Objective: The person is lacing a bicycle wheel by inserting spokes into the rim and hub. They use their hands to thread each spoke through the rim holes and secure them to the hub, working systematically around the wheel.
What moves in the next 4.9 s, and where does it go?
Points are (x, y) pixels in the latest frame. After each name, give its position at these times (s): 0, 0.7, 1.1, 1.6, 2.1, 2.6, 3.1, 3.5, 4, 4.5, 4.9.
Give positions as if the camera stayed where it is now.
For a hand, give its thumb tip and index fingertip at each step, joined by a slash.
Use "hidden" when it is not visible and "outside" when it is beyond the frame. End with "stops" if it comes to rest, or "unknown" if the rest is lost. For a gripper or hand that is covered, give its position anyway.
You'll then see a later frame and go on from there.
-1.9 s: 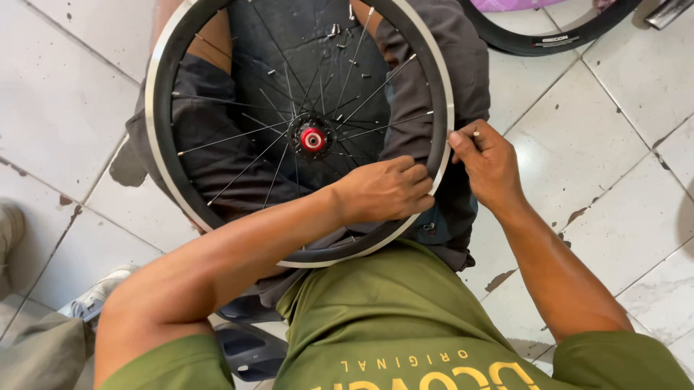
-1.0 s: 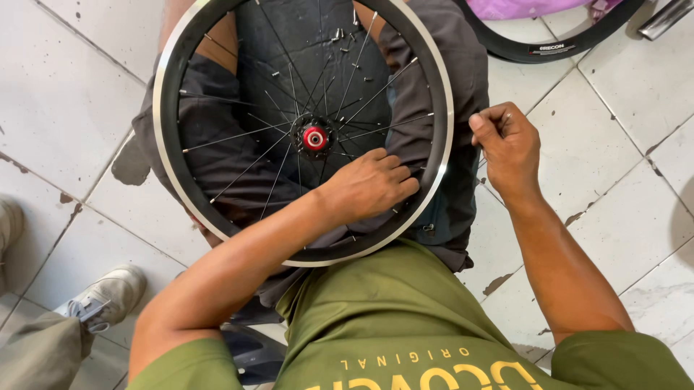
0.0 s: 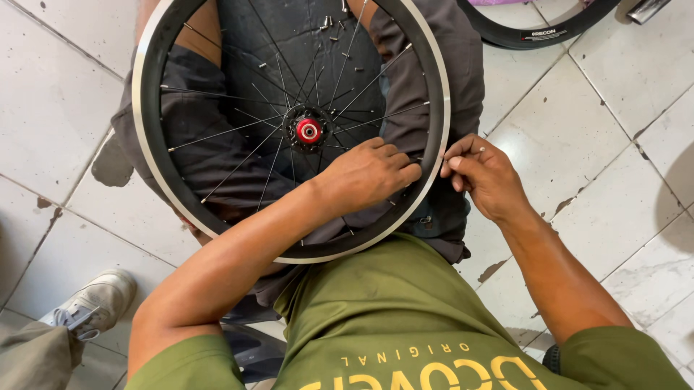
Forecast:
bicycle wheel with red hub: (300, 122) (301, 123) (301, 123) (297, 121) (300, 127) (300, 122) (307, 127) (306, 124) (307, 100) (306, 101) (301, 106)
thin bent-wire spoke nipple driver: hidden hidden hidden hidden hidden (526, 117) (518, 114) (513, 112) (506, 110) (486, 127) (473, 173)
left hand: (411, 175)/(404, 175) (410, 177)/(398, 181) (407, 176)/(397, 180) (411, 170)/(402, 176) (413, 172)/(400, 180) (411, 170)/(402, 174) (400, 172)/(402, 178) (403, 171)/(402, 175) (412, 142)/(414, 146) (423, 144)/(416, 147) (420, 143)/(410, 146)
right hand: (452, 159)/(449, 154) (445, 153)/(437, 153) (425, 172)/(421, 165) (495, 105)/(480, 121) (484, 91)/(479, 106) (488, 34)/(489, 52) outside outside (552, 37)/(546, 46) (498, 126)/(486, 137) (466, 169)/(464, 172)

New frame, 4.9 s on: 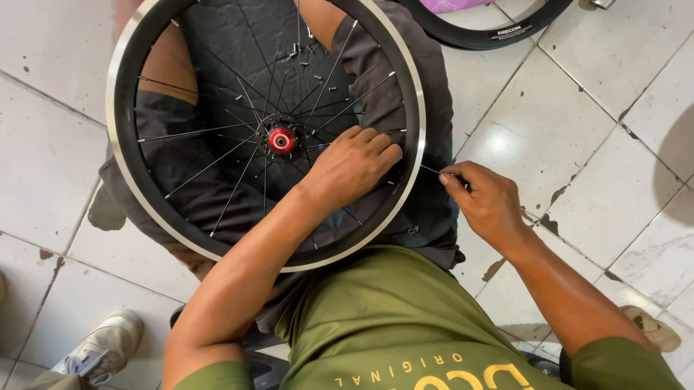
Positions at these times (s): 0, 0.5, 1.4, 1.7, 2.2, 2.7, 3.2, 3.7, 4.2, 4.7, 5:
left hand: (395, 153)/(387, 157) (395, 153)/(393, 154) (396, 154)/(391, 157) (401, 154)/(397, 157) (398, 152)/(392, 156) (400, 157)/(396, 158) (401, 161)/(397, 163) (401, 171)/(399, 172) (406, 162)/(394, 170) stops
right hand: (445, 173)/(445, 176) (443, 168)/(442, 172) (435, 165)/(436, 166) (439, 168)/(439, 172) (437, 168)/(437, 173) (447, 161)/(446, 158) (443, 174)/(441, 172) (436, 190)/(437, 191) (423, 170)/(431, 173) (431, 176)/(435, 193) (427, 180)/(435, 185)

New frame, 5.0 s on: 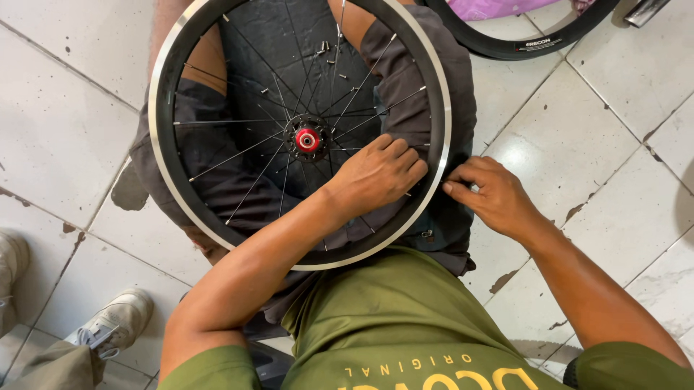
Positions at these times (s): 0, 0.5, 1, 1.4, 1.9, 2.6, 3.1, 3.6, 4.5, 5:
thin bent-wire spoke nipple driver: hidden hidden hidden hidden hidden hidden hidden (473, 187) (486, 132) (515, 126)
left hand: (422, 168)/(410, 169) (420, 165)/(409, 168) (423, 167)/(411, 170) (418, 163)/(410, 166) (416, 165)/(409, 168) (414, 160)/(410, 163) (412, 158)/(406, 161) (421, 129)/(412, 134) (424, 117)/(419, 121) (423, 118)/(419, 121)
right hand: (444, 184)/(452, 190) (445, 179)/(451, 188) (441, 181)/(452, 183) (437, 180)/(450, 181) (434, 182)/(448, 181) (438, 180)/(449, 180) (442, 182)/(449, 179) (461, 190)/(470, 188) (477, 131)/(477, 127) (471, 120)/(473, 118)

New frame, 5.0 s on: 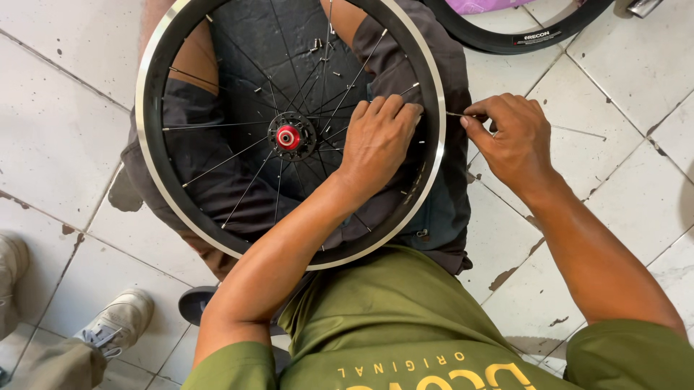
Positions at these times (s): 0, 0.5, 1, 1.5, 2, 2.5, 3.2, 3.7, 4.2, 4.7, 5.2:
thin bent-wire spoke nipple driver: (510, 121) (518, 114) (515, 120) (514, 118) (512, 125) (511, 127) (504, 130) (500, 124) (503, 139) (497, 150) (497, 136)
left hand: (415, 115)/(411, 117) (420, 121)/(417, 120) (419, 130)/(414, 132) (419, 128)/(414, 131) (417, 130)/(416, 129) (414, 126)/(413, 131) (416, 127)/(414, 131) (407, 119)/(413, 131) (400, 121)/(409, 131) (405, 136)/(395, 143) (412, 133)/(400, 141)
right hand: (465, 115)/(467, 113) (461, 118)/(465, 118) (457, 125)/(463, 124) (454, 126)/(461, 122) (449, 130)/(454, 128) (451, 130)/(456, 129) (452, 127)/(459, 126) (471, 124)/(471, 119) (477, 142)/(474, 140) (475, 147)/(477, 141) (467, 131)/(470, 130)

